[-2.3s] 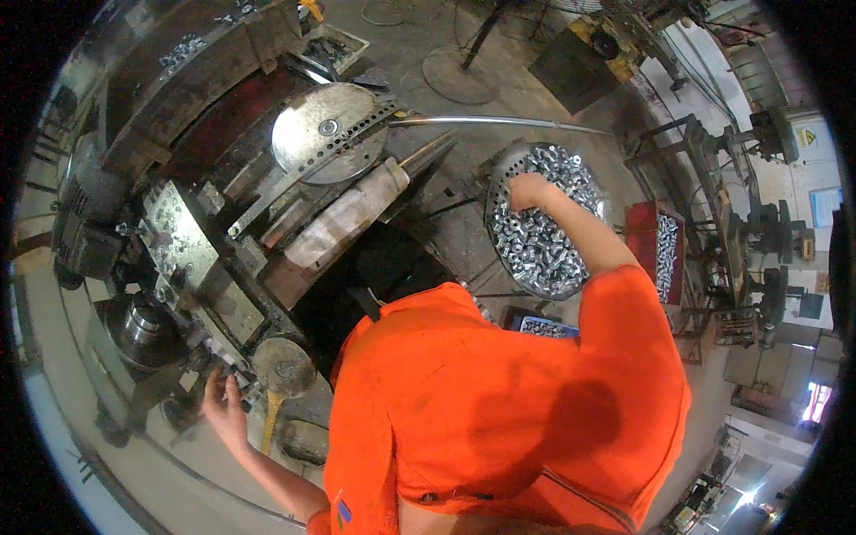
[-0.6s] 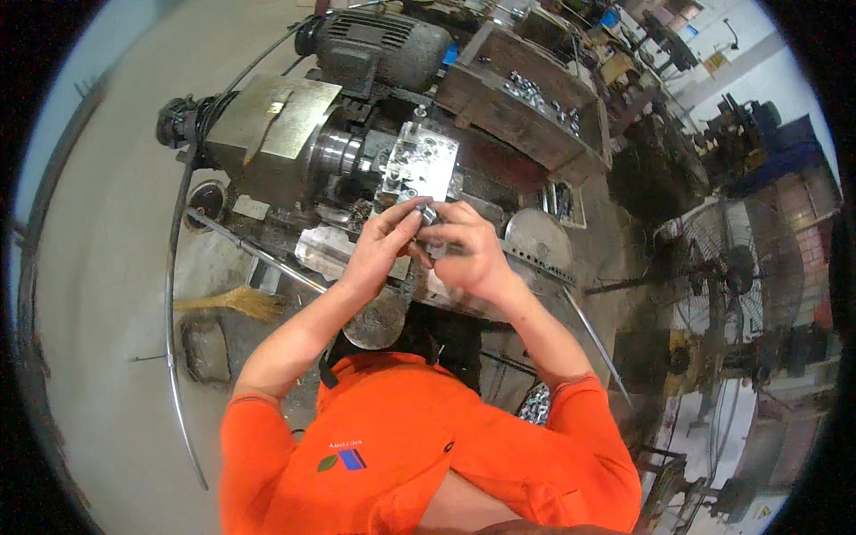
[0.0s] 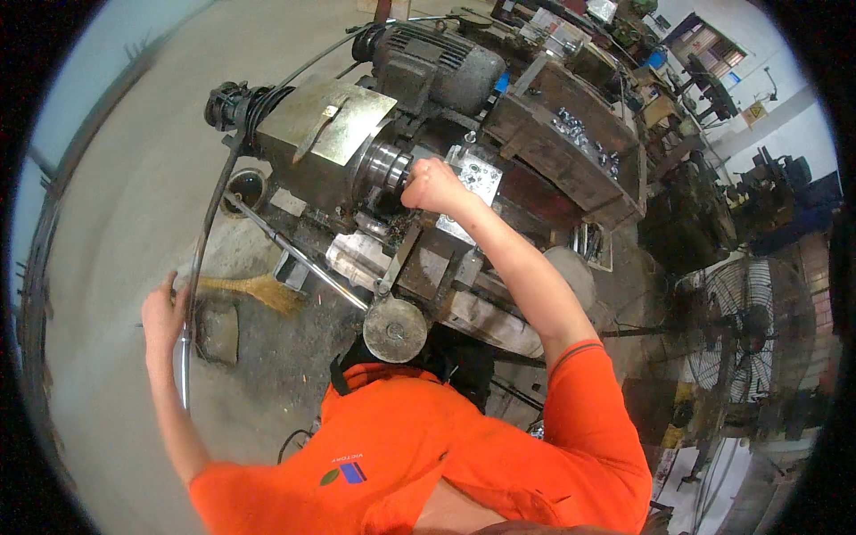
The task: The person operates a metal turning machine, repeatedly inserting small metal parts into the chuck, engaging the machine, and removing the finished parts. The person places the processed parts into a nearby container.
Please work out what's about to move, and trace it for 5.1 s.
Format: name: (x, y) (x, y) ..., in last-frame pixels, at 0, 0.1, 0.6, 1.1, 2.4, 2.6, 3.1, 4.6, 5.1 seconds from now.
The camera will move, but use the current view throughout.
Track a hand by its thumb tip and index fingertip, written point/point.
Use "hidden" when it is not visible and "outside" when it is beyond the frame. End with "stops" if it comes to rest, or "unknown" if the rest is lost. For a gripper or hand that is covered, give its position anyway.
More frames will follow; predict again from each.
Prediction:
long curved steel clamping lever: (197, 267) (198, 262) (179, 234) (179, 222) (179, 222) (179, 222) (179, 222) (179, 222) (175, 209)
steel feed lever on large disc: (606, 389) (606, 389) (606, 389) (606, 389) (542, 401) (541, 399) (597, 383) (613, 386) (613, 386)
sliding steel tool block: (473, 187) (473, 187) (473, 187) (473, 187) (461, 192) (463, 193) (452, 193) (466, 191) (466, 191)
left hand: (186, 288)/(175, 272) (195, 304)/(182, 288) (160, 281)/(156, 280) (188, 226)/(177, 217) (262, 213)/(259, 214) (262, 212)/(262, 218) (269, 212)/(267, 220) (215, 241)/(210, 228) (163, 248)/(157, 261)
right hand: (413, 193)/(415, 186) (410, 190)/(413, 184) (413, 189)/(419, 188) (459, 219)/(460, 207) (525, 428)/(522, 429) (521, 428)/(522, 428) (593, 397)/(604, 390) (473, 231)/(468, 205) (407, 198)/(415, 192)

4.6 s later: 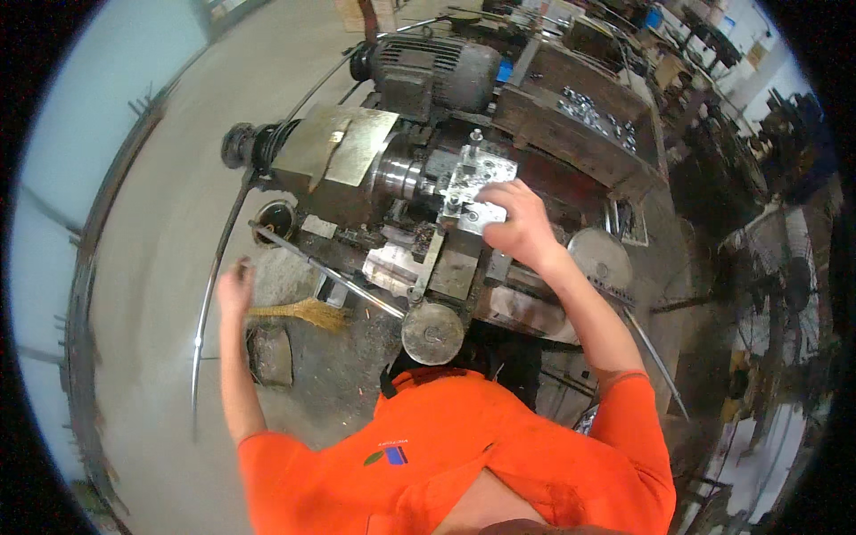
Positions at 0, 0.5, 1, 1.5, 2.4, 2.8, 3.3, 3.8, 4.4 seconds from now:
long curved steel clamping lever: (214, 270) (209, 249) (212, 251) (235, 262) (256, 268) stops
left hand: (252, 273)/(245, 262) (203, 286)/(200, 299) (208, 294)/(203, 300) (247, 312)/(234, 313) (318, 269)/(311, 255) (367, 260)/(361, 255) (367, 259)/(358, 252) (364, 258)/(356, 254) (372, 263)/(366, 257)
right hand: (492, 226)/(482, 201) (426, 205)/(433, 198) (416, 205)/(422, 197) (418, 203)/(422, 194) (599, 233)/(602, 211) (635, 397)/(639, 388) (594, 419)/(594, 417) (596, 424)/(598, 420) (610, 414)/(614, 416)

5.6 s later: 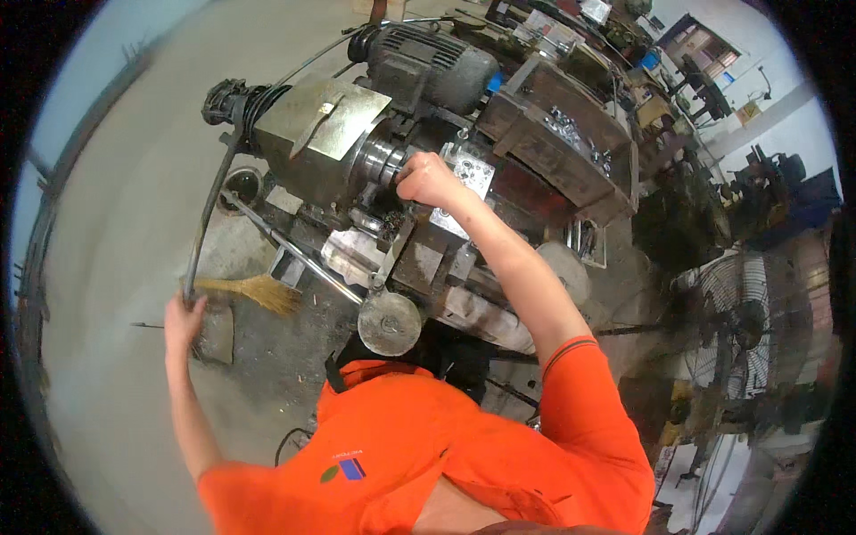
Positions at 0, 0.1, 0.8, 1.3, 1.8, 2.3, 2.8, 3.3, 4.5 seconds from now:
long curved steel clamping lever: (195, 257) (196, 258) (164, 221) (176, 221) stops
steel feed lever on large disc: (613, 382) (613, 382) (613, 382) (613, 382) (604, 379) (549, 394) (541, 390) (607, 372) (617, 378)
left hand: (204, 300)/(190, 300) (204, 301)/(190, 302) (137, 263)/(135, 259) (274, 271)/(265, 262) (268, 258)/(261, 250) (259, 209)/(253, 210) (254, 210)/(247, 209) (266, 208)/(262, 217) (280, 272)/(272, 268)
right hand: (407, 184)/(407, 182) (406, 183)/(406, 181) (410, 174)/(421, 177) (514, 260)/(516, 246) (595, 386)/(605, 377) (540, 420)/(539, 423) (521, 419)/(525, 418) (602, 375)/(616, 365) (533, 438)/(556, 392)

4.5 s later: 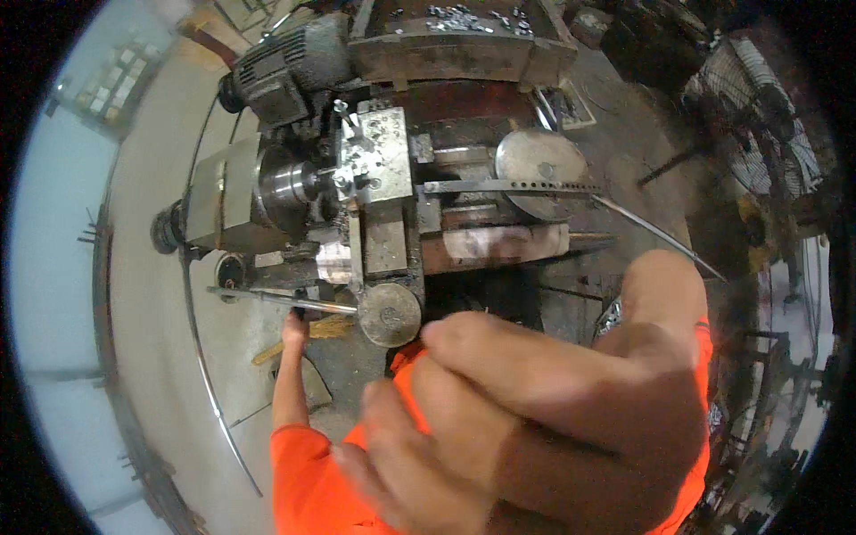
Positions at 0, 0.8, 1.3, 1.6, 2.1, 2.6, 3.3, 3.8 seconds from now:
small shiny metal part: (325, 178) (325, 178) (340, 175) (334, 176) (335, 175) (337, 173) (336, 153) hidden
long curved steel clamping lever: (197, 345) (202, 339) (196, 341) (194, 344) (206, 333) (197, 338) (212, 318) (213, 313)
left hand: (309, 313)/(303, 314) (216, 380)/(208, 380) (211, 384)/(215, 393) (208, 384)/(213, 393) (231, 384)/(227, 390) (207, 377)/(205, 385) (237, 354)/(233, 358) (234, 341)/(235, 343)
right hand: (400, 475)/(366, 440) (425, 174)/(394, 156) (344, 190)/(335, 182) (332, 194)/(329, 189) (330, 194)/(327, 188) (338, 189)/(335, 185) (337, 167)/(345, 160) (478, 53)/(471, 28)

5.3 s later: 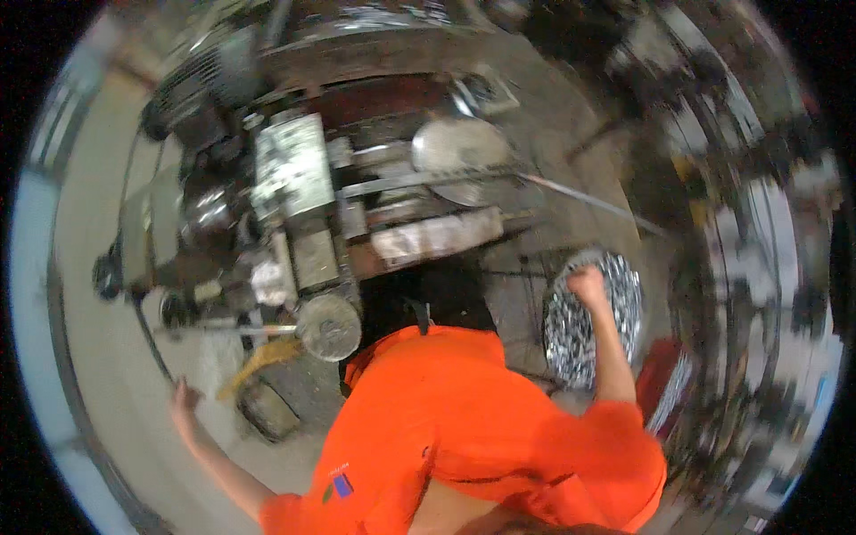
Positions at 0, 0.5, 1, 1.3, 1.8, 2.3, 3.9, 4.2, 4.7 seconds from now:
small shiny metal part: hidden (325, 172) (245, 191) (236, 191) (241, 193) stops
long curved steel clamping lever: (167, 374) (172, 371) (181, 399) (175, 395) (141, 380) (155, 397) stops
steel feed lever on large disc: (593, 202) (593, 202) (593, 202) (593, 202) (593, 202) (593, 202) (588, 221) (542, 257) (528, 266)
left hand: (180, 382)/(180, 378) (188, 378)/(187, 378) (222, 423)/(217, 430) (217, 421)/(215, 429) (166, 428)/(162, 429) (176, 431)/(174, 438) (184, 331)/(192, 331) (194, 318)/(199, 322) (193, 319)/(197, 323)
right hand: (570, 284)/(574, 284) (355, 205)/(327, 190) (256, 200)/(258, 193) (241, 203)/(250, 191) (243, 212)/(239, 200) outside (585, 227)/(591, 222) (548, 286)/(551, 285) (534, 297)/(537, 293)

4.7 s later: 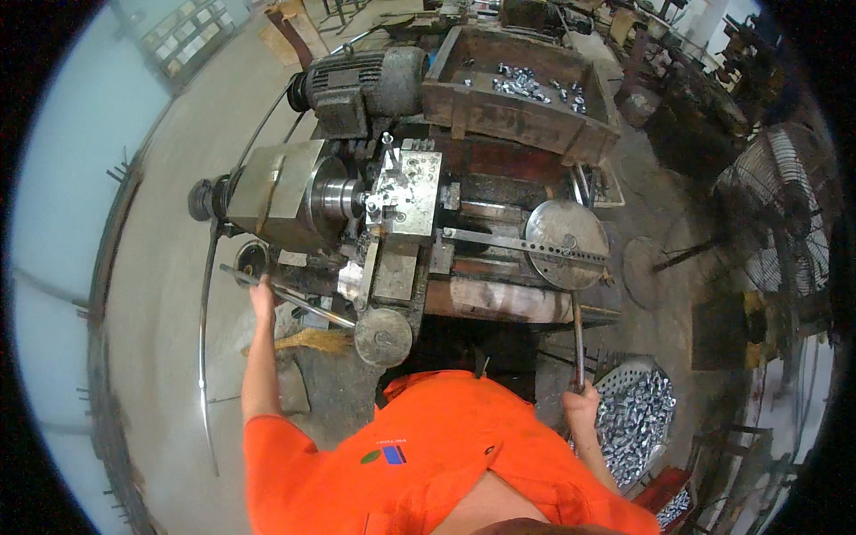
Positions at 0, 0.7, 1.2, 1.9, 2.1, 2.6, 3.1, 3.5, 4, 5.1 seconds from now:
long curved steel clamping lever: (203, 314) (203, 314) (203, 314) (203, 314) (203, 314) (203, 311) (194, 309) (195, 309) (225, 302) (222, 287)
steel feed lever on large disc: (579, 361) (650, 317) (638, 336) (611, 359) (611, 359) (611, 359) (611, 359) (611, 359) (611, 359) hidden
left hand: (266, 273)/(269, 278) (265, 289)/(269, 291) (312, 311)/(306, 319) (295, 327)/(292, 323) (233, 308)/(228, 301) (210, 343)/(205, 344) (193, 340)/(193, 339) (192, 341)/(192, 340) (239, 355)/(231, 360) (232, 316)/(232, 317)
right hand: (572, 391)/(576, 388) (634, 319)/(651, 305) (624, 331)/(638, 322) (604, 283)/(609, 257) (551, 236)/(542, 206) (444, 203)/(420, 179) (378, 217)/(366, 199) (364, 217)/(366, 210) (362, 220)/(364, 210) (551, 175)/(555, 147)

